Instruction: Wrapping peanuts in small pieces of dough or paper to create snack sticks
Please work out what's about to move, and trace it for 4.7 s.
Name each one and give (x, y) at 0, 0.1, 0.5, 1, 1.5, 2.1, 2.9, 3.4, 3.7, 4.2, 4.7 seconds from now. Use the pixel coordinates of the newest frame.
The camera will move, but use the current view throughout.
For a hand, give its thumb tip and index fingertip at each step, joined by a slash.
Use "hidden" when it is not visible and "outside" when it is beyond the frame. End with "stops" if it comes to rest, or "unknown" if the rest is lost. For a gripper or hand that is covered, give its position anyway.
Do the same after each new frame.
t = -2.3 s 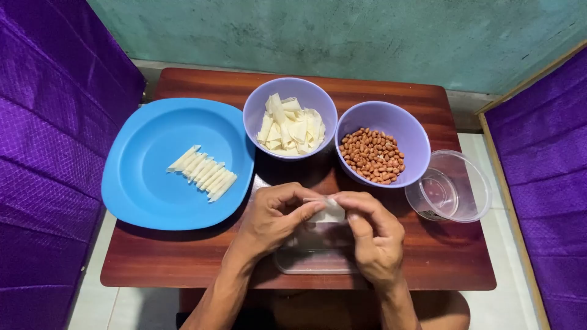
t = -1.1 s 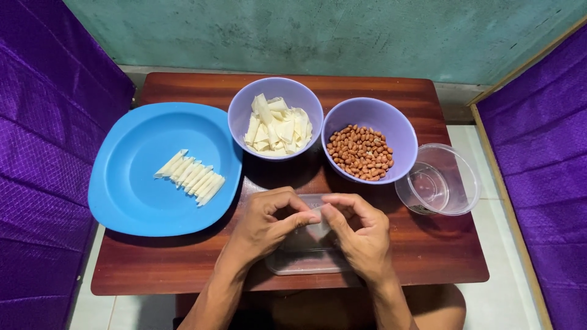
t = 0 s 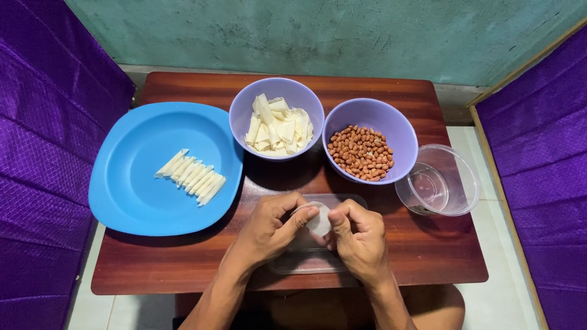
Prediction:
small white dough wrapper: (318, 219) (314, 218) (318, 213) (309, 219) (310, 223) (316, 210) (317, 211) (319, 213) (317, 208) (318, 232) (317, 231)
left hand: (315, 213)/(309, 225) (314, 212)/(298, 230) (310, 209)/(306, 229) (299, 201)/(295, 221) (310, 209)/(296, 228) (308, 209)/(311, 211) (302, 214)/(316, 204) (311, 213)/(316, 202) (297, 193)/(307, 189) (311, 209)/(313, 210) (314, 208)/(315, 211)
right hand: (330, 217)/(327, 229) (323, 216)/(321, 223) (321, 220)/(321, 228) (321, 221)/(322, 234) (317, 225)/(312, 215) (324, 217)/(320, 203) (326, 215)/(323, 202) (329, 218)/(320, 204) (330, 216)/(326, 204) (330, 243)/(327, 229) (333, 238)/(330, 227)

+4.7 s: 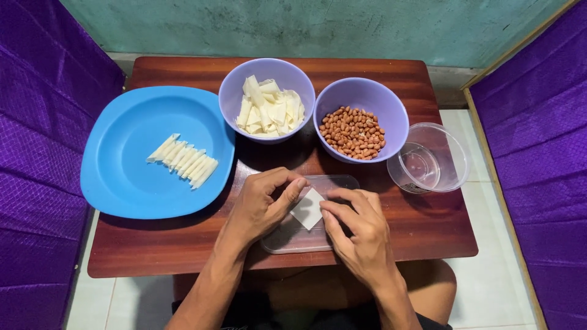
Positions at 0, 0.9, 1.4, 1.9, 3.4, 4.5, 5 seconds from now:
small white dough wrapper: (308, 209) (311, 197) (311, 197) (311, 197) (310, 206) stops
left hand: (304, 187)/(306, 190) (325, 112)/(314, 115) (321, 115)/(313, 119) (323, 114)/(314, 119) (304, 232)/(306, 222) (305, 227)/(303, 221) (306, 224)/(301, 220)
right hand: (324, 216)/(321, 205) (333, 137)/(331, 116) (358, 105)/(350, 100) (349, 120)/(339, 112) (316, 230)/(309, 214) (313, 231)/(309, 222) (313, 225)/(311, 217)

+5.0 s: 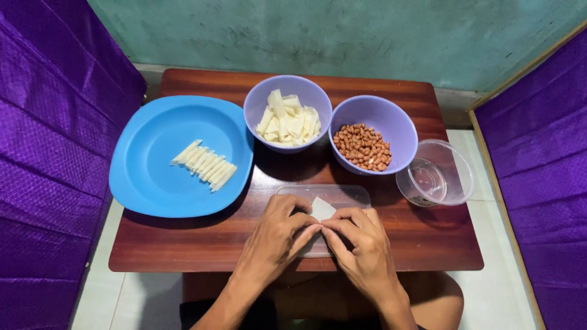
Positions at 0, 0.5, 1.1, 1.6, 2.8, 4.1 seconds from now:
small white dough wrapper: (322, 211) (323, 211) (322, 210) (320, 207) (313, 206) (310, 208)
left hand: (319, 231)/(314, 227) (317, 230)/(316, 220) (316, 226)/(313, 223) (318, 223)/(315, 218) (312, 218)/(310, 212) (307, 216)/(313, 205)
right hand: (325, 233)/(323, 224) (326, 237)/(321, 225) (324, 228)/(321, 219) (326, 221)/(324, 215) (324, 214)/(320, 208) (310, 213)/(314, 212)

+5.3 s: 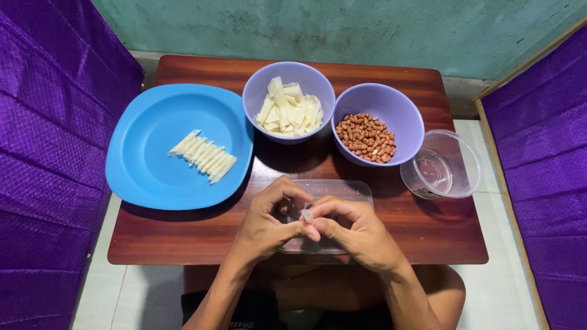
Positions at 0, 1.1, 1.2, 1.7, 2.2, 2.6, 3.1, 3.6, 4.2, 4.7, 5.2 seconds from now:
small white dough wrapper: (307, 215) (328, 200) (328, 200) (304, 199) (234, 180) (169, 137) (174, 134) (171, 134) (177, 133) stops
left hand: (320, 236)/(309, 206) (326, 218)/(321, 209) (322, 213)/(321, 212) (307, 211)/(308, 188) (166, 159)/(179, 156) (142, 133)/(140, 113) (155, 136)/(153, 109) (153, 132)/(151, 107) (150, 125)/(150, 103) (231, 118)/(239, 95) (254, 107)/(260, 92)
right hand: (316, 223)/(308, 220) (330, 208)/(321, 205) (331, 207)/(321, 201) (311, 211)/(302, 204) (243, 188)/(231, 179) (170, 120)/(179, 124) (181, 121)/(187, 125) (174, 121)/(182, 123) (181, 115)/(182, 118) (294, 114)/(295, 108) (298, 104)/(291, 91)

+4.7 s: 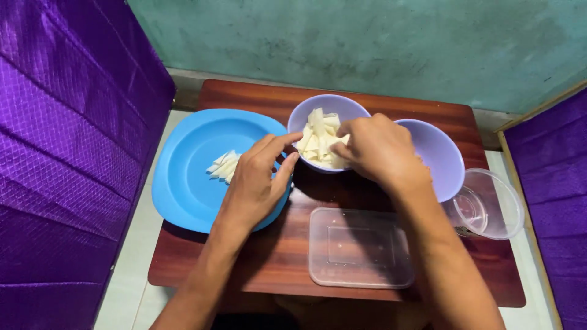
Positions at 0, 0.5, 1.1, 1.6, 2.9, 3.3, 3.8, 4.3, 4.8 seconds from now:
small white dough wrapper: hidden (338, 129) (386, 217) (376, 242) (374, 245) (372, 244) (376, 245) (377, 243) (378, 240)
left hand: (294, 155)/(304, 134) (319, 148)/(326, 133) (386, 224)/(386, 196) (388, 236)/(392, 229) (387, 243)/(387, 239) (386, 243)/(386, 239) (386, 242)/(389, 238) (391, 244)/(394, 237) (388, 246)/(393, 239)
right hand: (345, 150)/(344, 143) (350, 141)/(344, 128) (411, 230)/(409, 211) (395, 244)/(390, 231) (396, 244)/(396, 240) (394, 246)/(393, 228) (398, 242)/(391, 237) (399, 242)/(394, 236) (393, 245)/(397, 220)

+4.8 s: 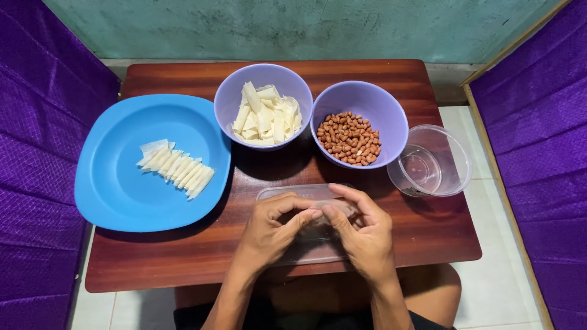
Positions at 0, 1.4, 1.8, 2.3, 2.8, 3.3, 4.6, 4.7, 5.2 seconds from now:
small white dough wrapper: (319, 211) (305, 223) (309, 224) (307, 221) (307, 221) (307, 221) (307, 221) (307, 221) (312, 219)
left hand: (317, 216)/(322, 209) (293, 228)/(296, 214) (300, 230)/(298, 220) (313, 173)/(316, 150) (318, 149)/(324, 135) (317, 150)/(322, 136) (307, 162)/(317, 146) (306, 201)/(308, 193) (309, 246)/(306, 239)
right hand: (327, 214)/(331, 188) (310, 232)/(317, 220) (318, 230)/(316, 220) (360, 157)/(355, 139) (336, 136)/(334, 134) (344, 143)/(345, 140) (348, 193)/(343, 190) (344, 233)/(337, 220) (315, 248)/(310, 237)

